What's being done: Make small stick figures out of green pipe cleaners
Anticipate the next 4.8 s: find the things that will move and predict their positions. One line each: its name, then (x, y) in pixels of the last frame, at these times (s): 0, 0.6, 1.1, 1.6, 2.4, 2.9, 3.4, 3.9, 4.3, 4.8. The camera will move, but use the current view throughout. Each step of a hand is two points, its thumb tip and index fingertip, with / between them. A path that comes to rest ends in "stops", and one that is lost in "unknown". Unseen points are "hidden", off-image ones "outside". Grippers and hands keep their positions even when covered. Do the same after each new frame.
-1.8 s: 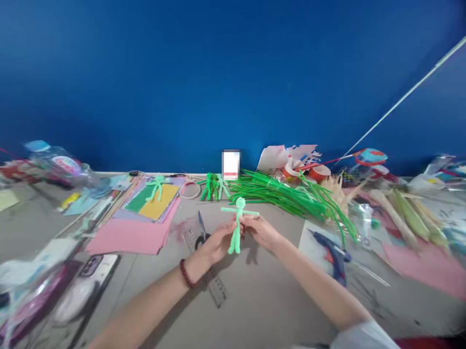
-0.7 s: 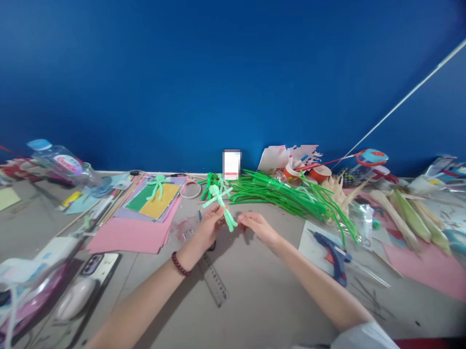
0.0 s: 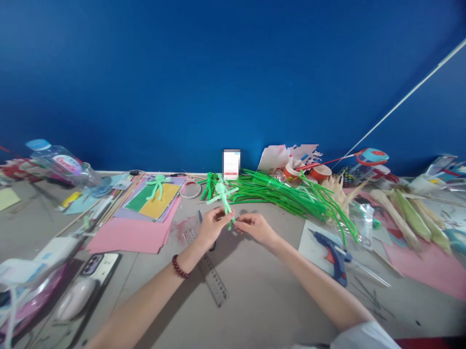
light green pipe cleaner stick figure: (225, 203) (219, 206) (218, 204) (217, 208) (216, 208) (220, 206) (221, 203) (220, 206) (220, 210) (224, 230)
left hand: (235, 215)/(233, 213) (230, 211)/(228, 217) (229, 209)/(226, 217) (230, 211)/(228, 218) (228, 209)/(222, 217) (231, 211)/(229, 215) (225, 207)/(225, 213) (232, 213)/(229, 214) (236, 220)/(234, 221) (239, 229)/(237, 230)
right hand: (235, 224)/(235, 229) (234, 222)/(234, 223) (231, 225)/(229, 226) (233, 223)/(232, 227) (244, 211)/(237, 217) (239, 216)/(237, 217) (241, 215)/(237, 214) (236, 220)/(234, 229) (241, 220)/(240, 231) (244, 224)/(248, 234)

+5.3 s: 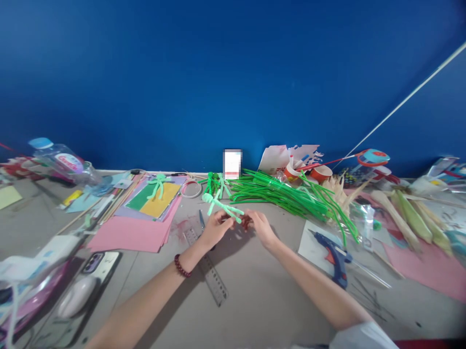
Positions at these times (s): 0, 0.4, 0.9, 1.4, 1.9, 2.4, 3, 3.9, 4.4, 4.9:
light green pipe cleaner stick figure: (222, 206) (224, 204) (221, 206) (222, 208) (220, 206) (221, 206) (221, 205) (220, 205) (226, 211) (237, 223)
left hand: (236, 219)/(238, 220) (234, 218)/(236, 215) (234, 216)/(232, 218) (234, 217)/(231, 220) (235, 216)/(232, 220) (234, 215)/(234, 220) (233, 214)/(235, 218) (225, 208)/(232, 201) (231, 213)/(236, 219) (242, 226)/(246, 234)
right hand: (245, 209)/(241, 222) (241, 216)/(239, 221) (238, 220)/(238, 223) (241, 220)/(241, 225) (241, 218)/(240, 224) (241, 215)/(239, 221) (234, 222)/(233, 225) (234, 225)/(234, 228) (243, 211)/(237, 211) (240, 218)/(233, 219)

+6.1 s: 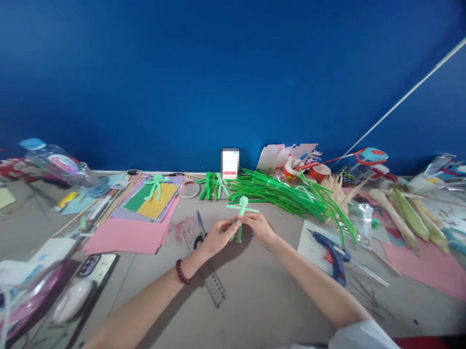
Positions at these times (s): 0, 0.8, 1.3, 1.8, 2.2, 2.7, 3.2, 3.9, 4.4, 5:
light green pipe cleaner stick figure: (240, 218) (234, 224) (233, 224) (232, 225) (233, 224) (237, 224) (234, 226) (236, 227) (236, 226) (232, 226)
left hand: (239, 223)/(240, 232) (227, 214)/(230, 215) (228, 215)/(231, 213) (229, 217)/(231, 219) (231, 217)/(231, 220) (234, 217)/(234, 220) (237, 215)/(237, 224) (237, 217)/(239, 222) (233, 214)/(234, 221) (234, 215)/(234, 219)
right hand: (239, 217)/(237, 223) (237, 217)/(234, 220) (237, 217)/(236, 218) (236, 219)/(236, 219) (235, 219)/(236, 220) (241, 216)/(242, 213) (242, 217)/(236, 216) (241, 218)/(240, 219) (240, 218)/(238, 219) (239, 218)/(239, 223)

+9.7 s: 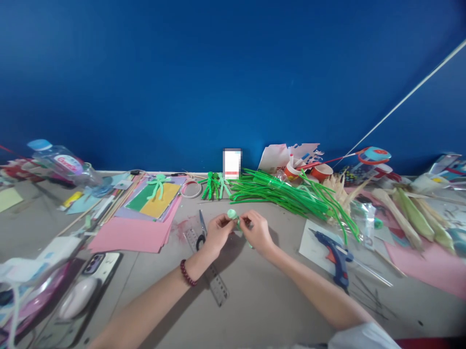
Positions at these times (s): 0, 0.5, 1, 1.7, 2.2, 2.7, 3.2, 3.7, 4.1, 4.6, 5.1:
left hand: (239, 220)/(235, 224) (234, 215)/(232, 218) (237, 218)/(236, 216) (234, 217)/(234, 217) (231, 218)/(233, 219) (231, 219)/(232, 223) (237, 217)/(239, 222) (236, 217)/(237, 217) (236, 217)/(237, 216) (236, 217)/(238, 215) (240, 219)/(237, 225)
right hand: (242, 220)/(241, 226) (244, 210)/(240, 215) (238, 216)/(237, 217) (240, 216)/(237, 216) (238, 218)/(237, 217) (236, 220)/(236, 219) (242, 213)/(241, 218) (239, 218)/(237, 215) (240, 217)/(237, 213) (240, 217)/(239, 214) (241, 218)/(239, 217)

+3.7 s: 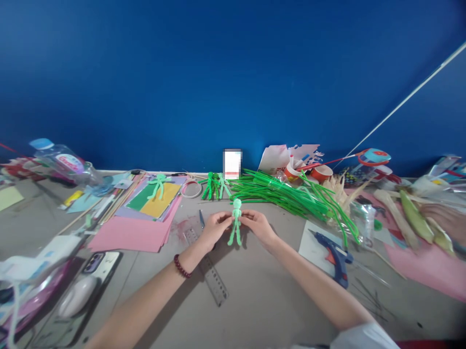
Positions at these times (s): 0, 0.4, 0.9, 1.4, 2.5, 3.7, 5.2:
right hand: (239, 218)/(237, 215) (240, 217)/(237, 213) (240, 217)/(239, 214) (241, 218)/(239, 217) (241, 215)/(238, 217) (240, 218)/(242, 220) (242, 221)/(244, 225)

